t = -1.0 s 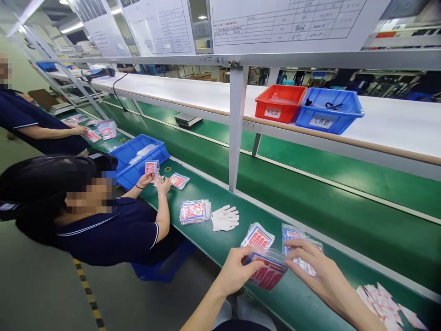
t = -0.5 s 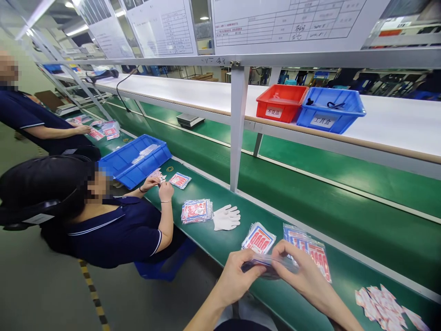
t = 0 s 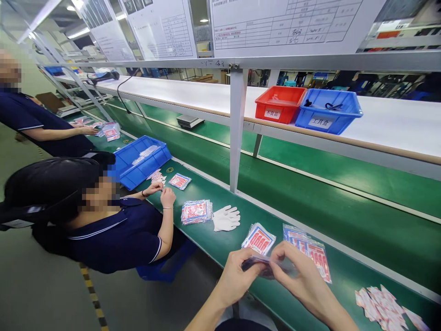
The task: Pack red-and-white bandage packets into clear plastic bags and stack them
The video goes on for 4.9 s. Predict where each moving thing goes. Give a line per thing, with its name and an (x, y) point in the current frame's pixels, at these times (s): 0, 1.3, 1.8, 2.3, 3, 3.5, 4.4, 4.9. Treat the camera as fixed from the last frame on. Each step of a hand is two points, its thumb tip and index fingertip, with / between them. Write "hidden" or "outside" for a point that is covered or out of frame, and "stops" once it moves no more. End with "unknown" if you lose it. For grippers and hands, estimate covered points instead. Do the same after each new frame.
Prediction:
clear bag with red-and-blue printed sheets: (265, 266) (272, 273) (304, 268) (314, 259) stops
clear bag with red-and-blue printed sheets: (259, 240) (259, 240) (259, 240) (258, 241) (250, 233) (239, 232) (248, 253) (236, 255)
left hand: (265, 266)/(270, 267) (266, 263)/(269, 269) (270, 260)/(268, 255) (245, 284)/(248, 291) (246, 246)/(248, 252) (238, 237)/(243, 245) (246, 252)/(241, 264) (259, 267)/(261, 276)
right hand: (272, 261)/(274, 267) (297, 270)/(299, 277) (317, 268)/(310, 265) (266, 241)/(269, 234) (261, 241)/(262, 240) (244, 259)/(238, 244) (257, 259)/(257, 262) (257, 270)/(250, 276)

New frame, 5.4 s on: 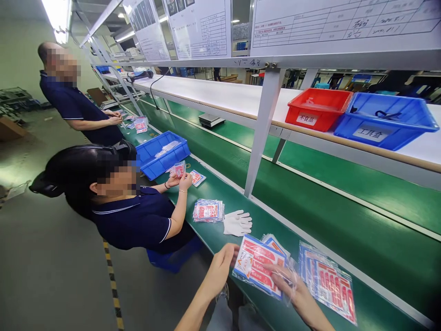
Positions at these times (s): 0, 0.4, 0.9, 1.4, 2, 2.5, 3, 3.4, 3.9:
clear bag with red-and-blue printed sheets: (262, 267) (265, 269) (268, 270) (263, 271) (269, 274) (250, 257) (263, 257) (251, 257) (233, 273)
small white QR code card: (244, 262) (253, 271) (265, 269) (272, 264) (275, 257) (303, 272) (356, 309) hidden hidden
left hand: (233, 246)/(242, 254) (255, 261)/(249, 278) (257, 261)/(256, 273) (250, 262)/(252, 259) (255, 273)/(257, 260) (238, 256)/(236, 250) (248, 254)/(246, 248) (236, 257)/(240, 251) (247, 261)/(248, 265)
right hand: (275, 273)/(264, 267) (274, 275)/(264, 272) (272, 276)/(264, 276) (267, 277)/(262, 276) (273, 267)/(271, 275) (310, 281)/(310, 290) (357, 305)/(359, 314) (272, 264)/(272, 270) (269, 277)/(270, 282)

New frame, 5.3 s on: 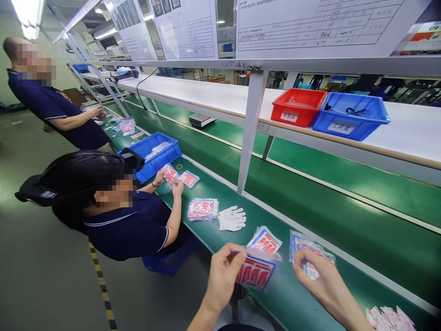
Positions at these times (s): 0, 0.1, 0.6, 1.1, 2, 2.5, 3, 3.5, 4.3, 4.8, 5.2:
clear bag with red-and-blue printed sheets: (255, 269) (256, 264) (325, 260) (327, 264) stops
clear bag with red-and-blue printed sheets: (265, 243) (265, 243) (265, 243) (265, 246) (250, 247) (229, 252) (237, 276) (245, 259) (246, 249) (243, 253) (239, 255)
left hand: (242, 251)/(246, 255) (246, 249)/(248, 254) (256, 270)/(254, 272) (245, 276)/(245, 282) (245, 246)/(248, 255) (233, 252)/(236, 260) (253, 277)/(246, 280) (248, 257)/(242, 265) (226, 244)/(228, 239) (235, 253)/(238, 265) (229, 252)/(234, 262)
right hand: (297, 263)/(300, 271) (301, 274)/(299, 272) (318, 255)/(323, 256) (272, 241)/(275, 238) (254, 255)/(255, 254) unknown

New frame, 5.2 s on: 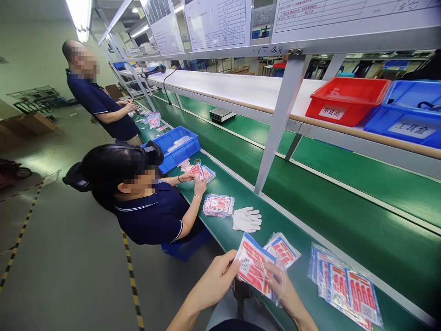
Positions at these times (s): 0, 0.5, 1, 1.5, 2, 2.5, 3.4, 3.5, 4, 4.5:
clear bag with red-and-blue printed sheets: (256, 267) (247, 262) (249, 266) (249, 266) (253, 272) (251, 273) (259, 254) (257, 254) (250, 253) (247, 271)
left hand: (244, 260)/(249, 270) (240, 252)/(240, 253) (242, 255)/(247, 254) (242, 253)/(249, 253) (249, 266)/(255, 265) (246, 264)/(252, 262) (251, 246)/(255, 244) (248, 245)/(253, 244) (231, 253)/(224, 232) (244, 261)/(243, 266)
right hand: (267, 276)/(256, 265) (252, 279)/(248, 271) (260, 281)/(256, 263) (259, 286)/(250, 271) (265, 272)/(262, 266) (256, 269)/(255, 273) (350, 293)/(348, 294) (308, 271)/(304, 264) (251, 261)/(249, 264) (267, 259)/(268, 262)

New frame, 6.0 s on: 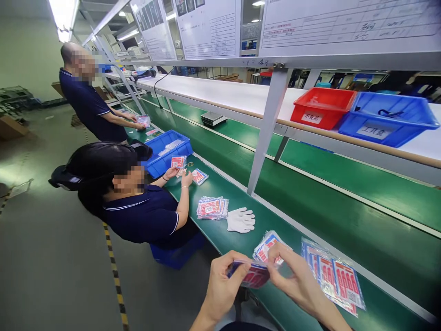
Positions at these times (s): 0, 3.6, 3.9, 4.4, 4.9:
clear bag with red-and-blue printed sheets: (251, 274) (353, 276) stops
clear bag with red-and-blue printed sheets: (272, 249) (278, 260) (276, 262) (268, 265) (267, 262)
left hand: (249, 263)/(252, 267) (262, 262)/(260, 268) (270, 269)/(266, 273) (269, 265)/(266, 272) (263, 258)/(264, 267)
right hand: (272, 263)/(275, 270) (289, 251)/(287, 250) (285, 251)/(285, 247) (273, 259)/(274, 269) (276, 267)/(270, 259)

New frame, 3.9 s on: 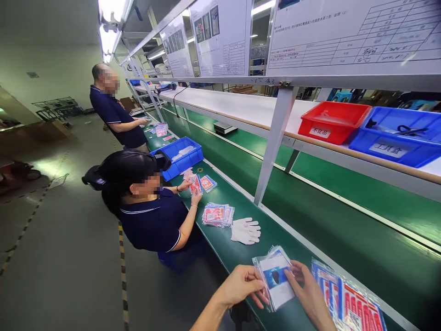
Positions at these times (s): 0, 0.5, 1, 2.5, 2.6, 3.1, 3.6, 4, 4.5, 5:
clear bag with red-and-blue printed sheets: (277, 279) (268, 281) (268, 278) (257, 277) (257, 275) (256, 278) (248, 283) (249, 283) (247, 280) (239, 289)
small white QR code card: hidden hidden hidden (249, 268) (250, 267) (244, 266) (240, 273) (239, 271) (245, 277) (239, 286)
left hand: (269, 285)/(265, 289) (269, 282)/(265, 289) (263, 273)/(263, 283) (246, 270)/(249, 279) (247, 270)/(250, 277) (245, 269)/(248, 268) (237, 267)/(238, 275) (236, 267)/(240, 265) (237, 267)/(240, 264) (237, 273)/(238, 270)
right hand: (288, 268)/(289, 265) (273, 275)/(274, 286) (277, 284)/(271, 275) (267, 273)/(259, 270) (265, 272)/(258, 271) (262, 280)/(255, 267) (257, 283)/(249, 273) (257, 280)/(248, 272) (257, 276)/(247, 268) (248, 280)/(239, 276)

